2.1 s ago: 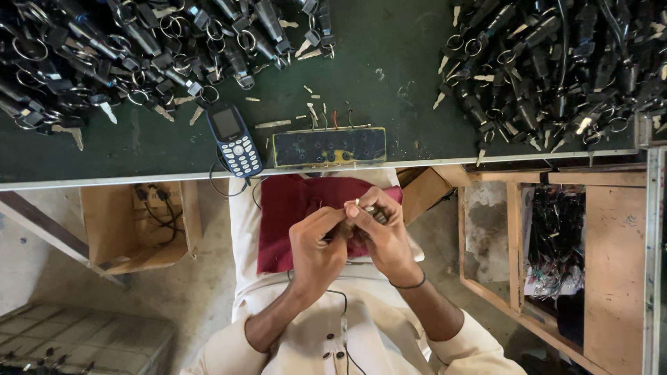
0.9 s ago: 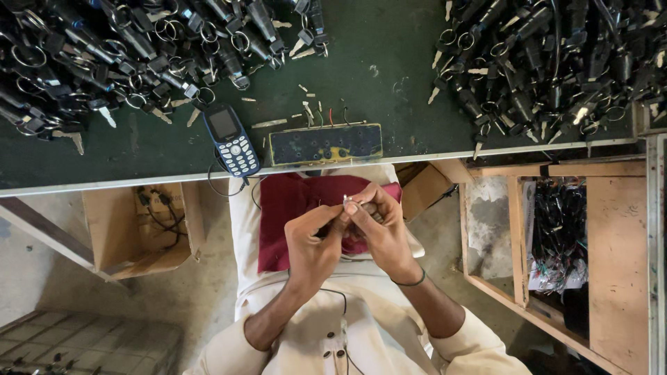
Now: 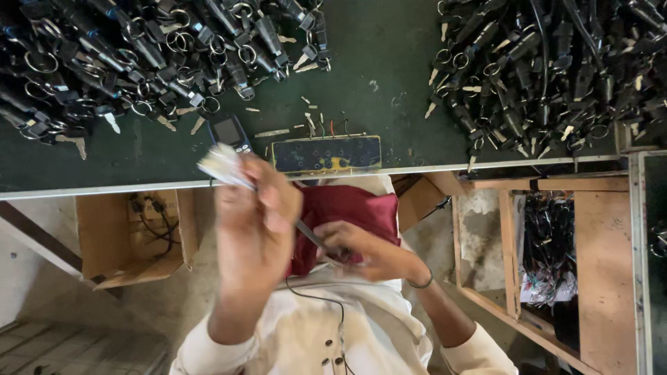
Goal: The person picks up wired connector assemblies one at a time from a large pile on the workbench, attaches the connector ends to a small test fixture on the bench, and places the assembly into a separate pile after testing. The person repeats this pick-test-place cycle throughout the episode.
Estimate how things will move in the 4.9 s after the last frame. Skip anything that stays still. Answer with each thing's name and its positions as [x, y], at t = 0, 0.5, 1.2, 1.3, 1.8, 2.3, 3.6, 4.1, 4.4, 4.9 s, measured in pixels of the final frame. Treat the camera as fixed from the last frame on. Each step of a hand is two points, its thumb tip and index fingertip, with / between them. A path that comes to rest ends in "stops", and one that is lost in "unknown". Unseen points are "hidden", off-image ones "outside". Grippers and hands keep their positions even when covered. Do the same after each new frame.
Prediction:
black ignition switch with wired connector: [318, 242] [352, 201] [346, 203] [342, 203] [285, 203] [334, 188] [351, 173] [309, 48] stops
black-headed keys on a ring: hidden hidden hidden hidden hidden [422, 220] [349, 224] [302, 84] stops
left hand: [250, 181]/[267, 178] [339, 198]/[340, 179] [364, 219]/[372, 201] [363, 216]/[368, 198] [313, 218]/[322, 200] [320, 185]/[345, 170] [366, 171]/[361, 157] [344, 242]/[357, 220] [357, 263]/[365, 242] [356, 234]/[367, 221]
right hand: [336, 269]/[329, 251] [366, 228]/[356, 224] [366, 239]/[358, 224] [357, 233]/[356, 220] [385, 230]/[382, 225] [411, 218]/[396, 214] [369, 244]/[341, 229] [525, 134]/[521, 131] [569, 48]/[589, 32] [621, 34]/[615, 35]

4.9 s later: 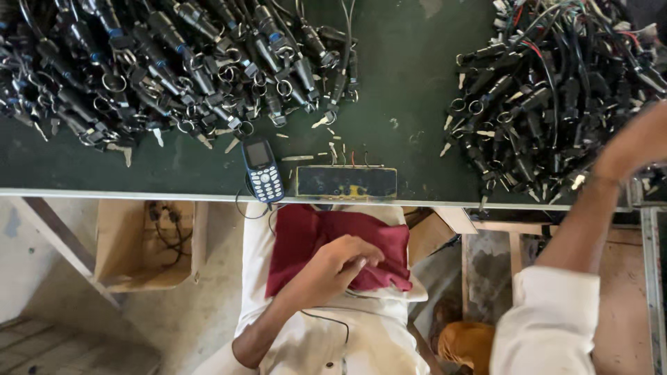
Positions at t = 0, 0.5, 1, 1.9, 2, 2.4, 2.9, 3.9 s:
black ignition switch with wired connector: hidden [363, 223] [350, 243] [355, 252] [355, 254] [358, 251] [349, 255] [355, 249]
left hand: [367, 260]/[379, 249] [367, 207]/[383, 214] [355, 221]/[361, 226] [365, 245]/[369, 243] [363, 245]/[367, 242] [361, 242]/[366, 242] [356, 246]/[358, 241] [363, 243]/[366, 239]
right hand: [630, 95]/[624, 95] [364, 248]/[350, 242] [384, 235]/[387, 219] [373, 233]/[371, 238] [369, 235]/[369, 241] [383, 235]/[366, 225] [361, 235]/[359, 239] [371, 232]/[369, 230]

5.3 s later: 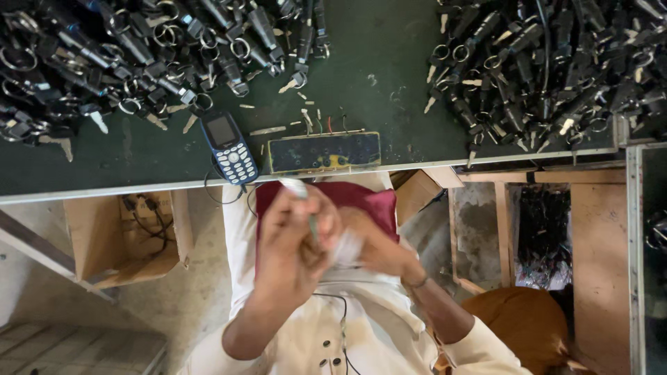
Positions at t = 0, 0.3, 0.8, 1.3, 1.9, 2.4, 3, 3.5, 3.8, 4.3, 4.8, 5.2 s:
black ignition switch with wired connector: [318, 237] [349, 213] [356, 196] [317, 176] [349, 191] [355, 188] [361, 206] [319, 41] stops
black ignition switch with wired connector: hidden hidden hidden hidden hidden hidden hidden hidden hidden [576, 45] [327, 178] [352, 203]
black-headed keys on a ring: hidden hidden [379, 222] [463, 211] [413, 201] [412, 218] [382, 225] hidden hidden hidden hidden hidden
left hand: [299, 205]/[308, 209] [294, 152]/[308, 145] [356, 198]/[364, 182] [314, 180]/[333, 162] [336, 190]/[353, 174] [344, 191]/[358, 176] [367, 204]/[377, 192] [336, 79]/[306, 45] [328, 169]/[328, 159] [345, 214]/[353, 212] [331, 159]/[344, 142] [357, 202]/[365, 208]
right hand: [344, 250]/[329, 226] [340, 243]/[335, 220] [373, 228]/[365, 229] [440, 211]/[431, 208] [405, 207]/[408, 205] [402, 226]/[405, 222] [387, 228]/[370, 224] [366, 171]/[337, 173] [491, 133]/[468, 139] [570, 40]/[574, 39] [339, 216]/[335, 199] [375, 169]/[357, 172]

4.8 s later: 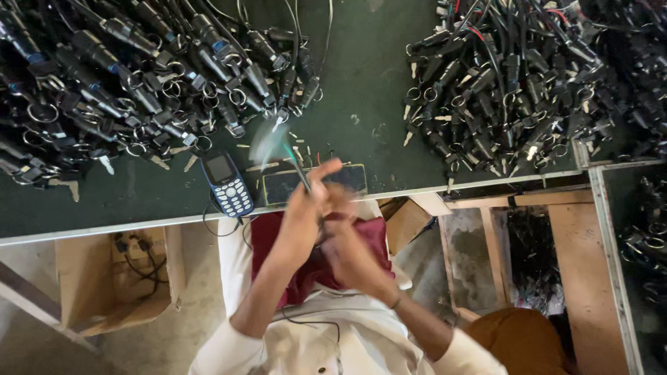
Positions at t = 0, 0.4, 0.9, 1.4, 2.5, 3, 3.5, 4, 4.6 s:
black ignition switch with wired connector: [318, 208] [343, 231] [331, 239] [322, 247] [312, 236] stops
left hand: [321, 190]/[332, 174] [348, 230]/[356, 235] [342, 237]/[347, 227] [327, 245]/[333, 255] [327, 248]/[326, 243] [328, 254]/[331, 257] [326, 250]/[331, 254] [331, 250]/[335, 250] [333, 254]/[336, 258]
right hand: [331, 245]/[327, 229] [362, 198]/[346, 201] [366, 220]/[361, 211] [349, 233]/[336, 227] [335, 233]/[323, 234] [334, 240]/[328, 243] [334, 237]/[331, 245] [343, 232]/[340, 239] [334, 239]/[331, 241]

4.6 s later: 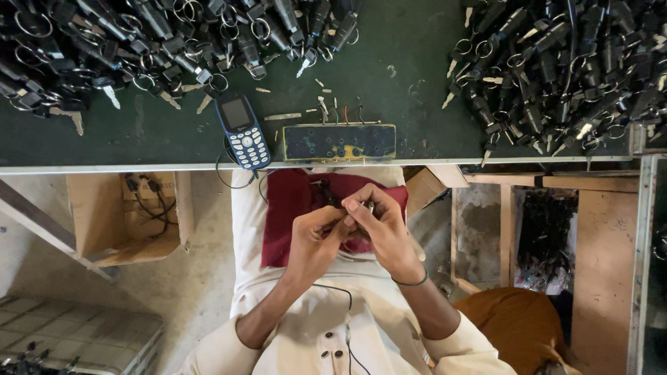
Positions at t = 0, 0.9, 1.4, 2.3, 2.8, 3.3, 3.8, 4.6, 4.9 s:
black ignition switch with wired connector: [327, 195] [333, 209] [339, 203] [341, 200] [338, 209] [340, 211] [337, 212] stops
left hand: [350, 219]/[351, 223] [338, 202]/[333, 194] [342, 178]/[325, 184] [345, 174]/[327, 174] [338, 180]/[339, 180] [340, 185]/[332, 187] [335, 182]/[329, 186] [334, 180]/[328, 184] [333, 179]/[327, 180]
right hand: [353, 203]/[349, 205] [367, 202]/[360, 191] [372, 178]/[364, 182] [362, 173]/[358, 182] [349, 175]/[345, 181] [348, 174]/[351, 183] [348, 174]/[349, 180] [347, 174]/[346, 178] [347, 174]/[346, 175]

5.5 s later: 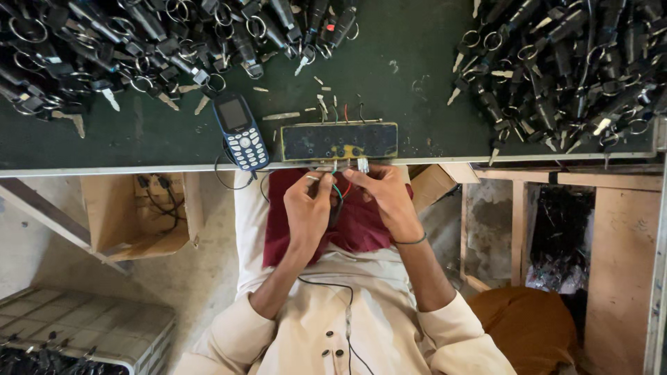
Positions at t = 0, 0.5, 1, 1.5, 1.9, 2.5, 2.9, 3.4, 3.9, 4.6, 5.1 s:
black ignition switch with wired connector: [336, 209] [333, 206] [338, 204] [336, 211] [333, 209] [335, 205] [343, 188] [380, 200] [396, 229] [374, 228] [374, 229]
left hand: [329, 175]/[333, 180] [327, 169]/[333, 174] [338, 170]/[342, 172] [330, 173]/[328, 192] [329, 171]/[324, 193] [332, 166]/[330, 188] [332, 163]/[334, 180] [336, 159]/[346, 173] [349, 172]/[355, 181] [348, 172]/[350, 179] [349, 169]/[353, 174]
right hand: [349, 173]/[350, 175] [348, 172]/[347, 174] [350, 171]/[349, 173] [347, 171]/[346, 174] [347, 172]/[346, 175] [364, 188]/[352, 181] [333, 201]/[332, 197] [385, 209]/[388, 187] [400, 233]/[399, 229] [363, 178]/[358, 179] [362, 167]/[358, 177]

